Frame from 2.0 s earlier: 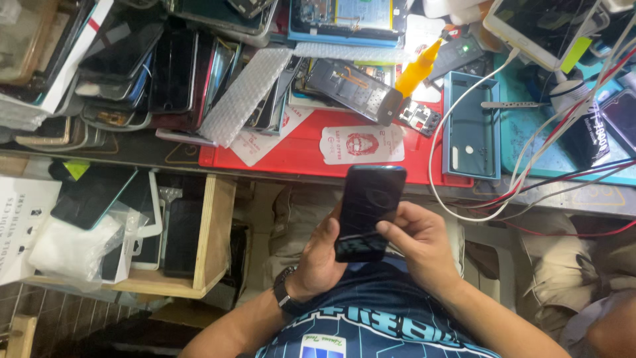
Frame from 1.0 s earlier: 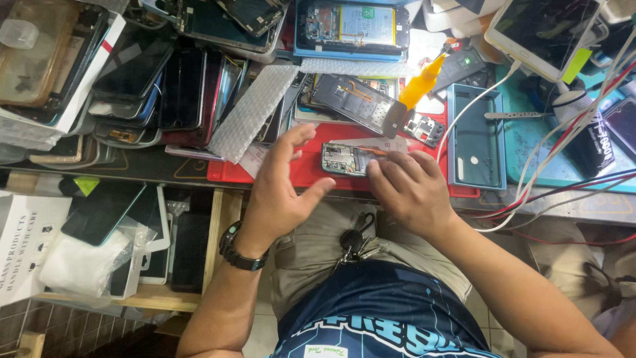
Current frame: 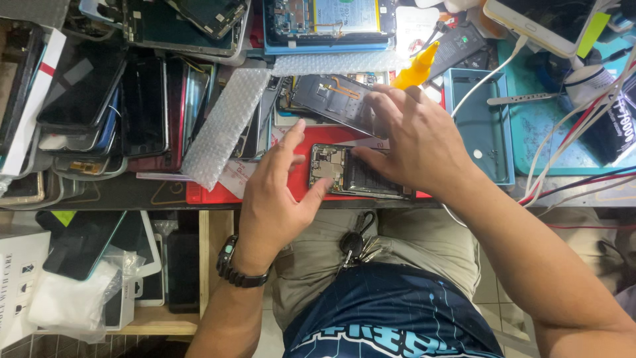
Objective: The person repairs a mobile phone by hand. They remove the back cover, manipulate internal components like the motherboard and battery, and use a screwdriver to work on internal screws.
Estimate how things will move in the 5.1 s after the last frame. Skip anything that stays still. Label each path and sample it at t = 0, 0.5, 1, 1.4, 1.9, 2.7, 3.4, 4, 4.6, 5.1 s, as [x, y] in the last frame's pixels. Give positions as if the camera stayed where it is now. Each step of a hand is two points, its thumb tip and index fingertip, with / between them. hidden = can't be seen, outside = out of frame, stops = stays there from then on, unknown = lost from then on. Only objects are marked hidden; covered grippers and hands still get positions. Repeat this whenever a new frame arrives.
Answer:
dark phone back cover with orange flex cable: [343, 103] [346, 104] [342, 142] [358, 177] [364, 178] [369, 183] stops
left hand: [329, 181]/[299, 118] [308, 154]/[281, 129] [302, 155]/[276, 116] [333, 186]/[307, 133] [342, 194]/[307, 134] [342, 197]/[320, 153] [347, 199]/[333, 165] [347, 199]/[335, 166] [337, 197]/[309, 135] [343, 194]/[338, 172]
right hand: [355, 150]/[370, 102] [362, 137]/[383, 92] [366, 188]/[386, 125] [370, 195]/[374, 170] [370, 186]/[370, 175] [383, 181]/[385, 173] [375, 183]/[377, 177] [368, 186]/[372, 180] [388, 198]/[374, 164] [381, 195]/[375, 181]

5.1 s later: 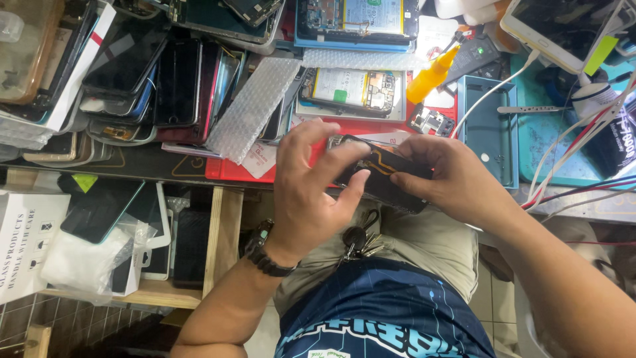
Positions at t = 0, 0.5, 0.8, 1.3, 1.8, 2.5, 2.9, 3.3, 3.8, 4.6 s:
dark phone back cover with orange flex cable: [381, 175] [387, 183] [391, 147] [374, 139] [369, 142] [367, 157] [374, 156] [378, 156] [369, 167] [352, 189]
left hand: [361, 173]/[360, 147] [367, 176]/[377, 162] [364, 133]/[365, 129] [344, 154]/[352, 148] [352, 170]/[358, 165] [344, 188]/[344, 103] [344, 184]/[360, 99] [347, 176]/[343, 93] [339, 202]/[327, 120] [319, 217]/[322, 162]
right hand: [395, 182]/[390, 170] [394, 185]/[397, 166] [397, 153]/[398, 129] [383, 140]/[383, 92] [371, 172]/[362, 152] [374, 164]/[374, 154] [380, 163]/[382, 153] [377, 157]/[381, 147] [364, 183]/[364, 171] [357, 156]/[357, 152]

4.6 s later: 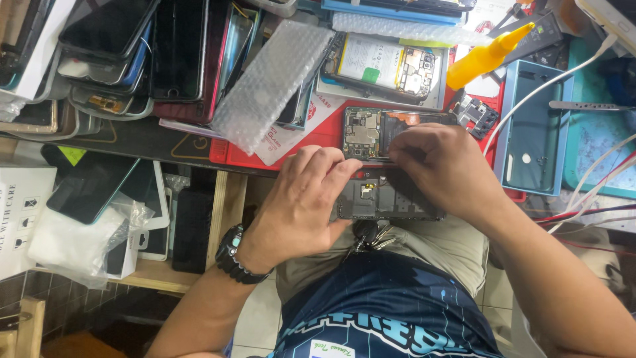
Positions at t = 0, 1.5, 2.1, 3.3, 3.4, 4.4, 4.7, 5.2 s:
left hand: [346, 221]/[358, 163] [346, 221]/[370, 156] [345, 214]/[371, 158] [351, 218]/[371, 154] [349, 220]/[370, 154] [351, 217]/[372, 161] [349, 220]/[374, 158] [356, 227]/[382, 160]
right hand: [396, 155]/[395, 149] [384, 153]/[397, 153] [385, 153]/[394, 151] [386, 157]/[396, 152] [386, 157]/[396, 153] [385, 160]/[395, 155] [459, 136]/[466, 132] [471, 142]/[490, 114]

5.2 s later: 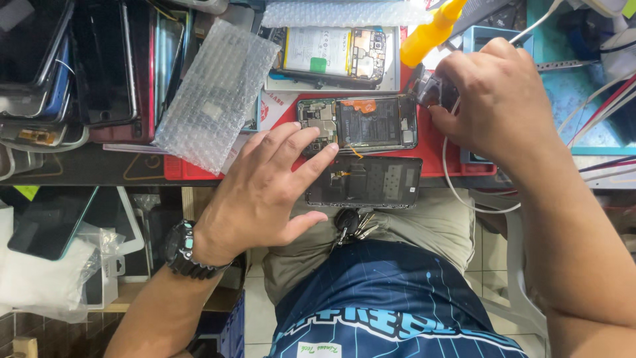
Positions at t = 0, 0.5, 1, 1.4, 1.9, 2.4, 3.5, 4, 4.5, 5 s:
dark phone back cover with orange flex cable: [363, 182] [335, 190] stops
small black motherboard cover plate: [435, 92] [317, 134] [313, 138] [307, 128] stops
left hand: [323, 221]/[334, 148] [323, 175]/[311, 130] [300, 151]/[295, 147] [301, 168]/[255, 136] [320, 192]/[247, 124] [296, 176]/[231, 113] [300, 151]/[244, 57] [299, 141]/[247, 53] [293, 143]/[252, 55] [298, 144]/[255, 57]
right hand: [433, 111]/[447, 80] [450, 93]/[460, 84] [351, 173]/[338, 134] [336, 153]/[316, 111] [333, 156]/[312, 114] [332, 158]/[313, 118] [333, 156]/[306, 126] [333, 153]/[306, 128] stops

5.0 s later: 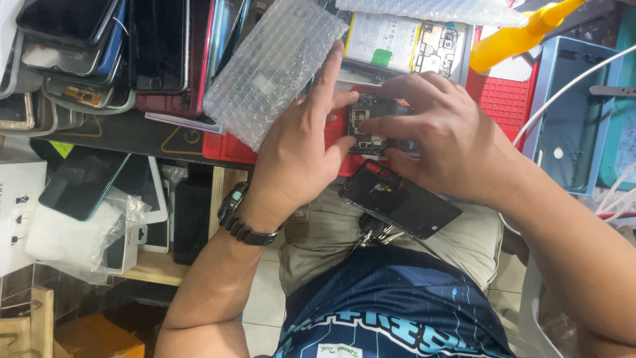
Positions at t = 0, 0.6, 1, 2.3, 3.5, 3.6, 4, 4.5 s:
left hand: [350, 140]/[333, 44] [352, 141]/[345, 48] [354, 142]/[352, 52] [360, 148]/[364, 63] [361, 159]/[354, 58] [363, 158]/[350, 58] [358, 154]/[372, 95] [360, 152]/[367, 106]
right hand: [392, 158]/[365, 131] [391, 158]/[361, 130] [379, 155]/[360, 128] [383, 150]/[370, 106] [381, 160]/[366, 124] [381, 160]/[366, 124] [381, 161]/[365, 122] [374, 236]/[421, 210]

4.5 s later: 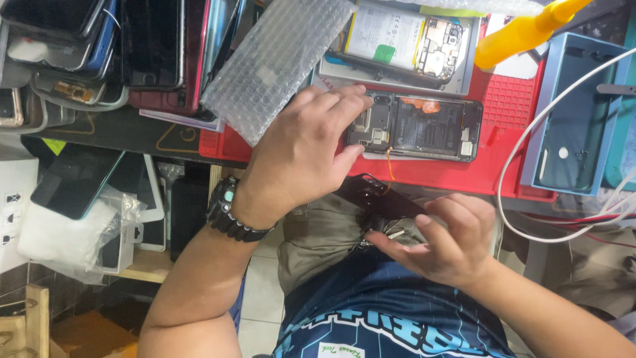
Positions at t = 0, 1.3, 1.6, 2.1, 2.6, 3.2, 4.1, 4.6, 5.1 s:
opened smartphone body: [414, 126] [421, 127] [426, 128] [430, 133] [430, 137] [437, 112] [416, 99] [421, 102] [430, 98]
dark phone back cover with orange flex cable: [383, 201] [424, 200] [433, 199] [432, 201] [430, 208] [421, 186] [415, 178] stops
small black motherboard cover plate: [370, 122] [377, 122] [383, 122] [386, 128] [386, 132] [391, 107] [374, 95] [380, 92] [385, 90]
left hand: [359, 150]/[366, 102] [365, 156]/[371, 104] [366, 153]/[376, 104] [371, 159]/[386, 96] [369, 161]/[394, 84] [377, 142]/[394, 60] [375, 132]/[371, 5] [377, 97]/[358, 76] [370, 94]/[362, 79]
right hand: [373, 234]/[421, 209] [434, 235]/[432, 171] [439, 233]/[437, 173] [436, 233]/[432, 178] [434, 240]/[432, 184] [430, 222]/[439, 166] [391, 129]/[389, 80] [393, 130]/[382, 81] [396, 134]/[387, 76]

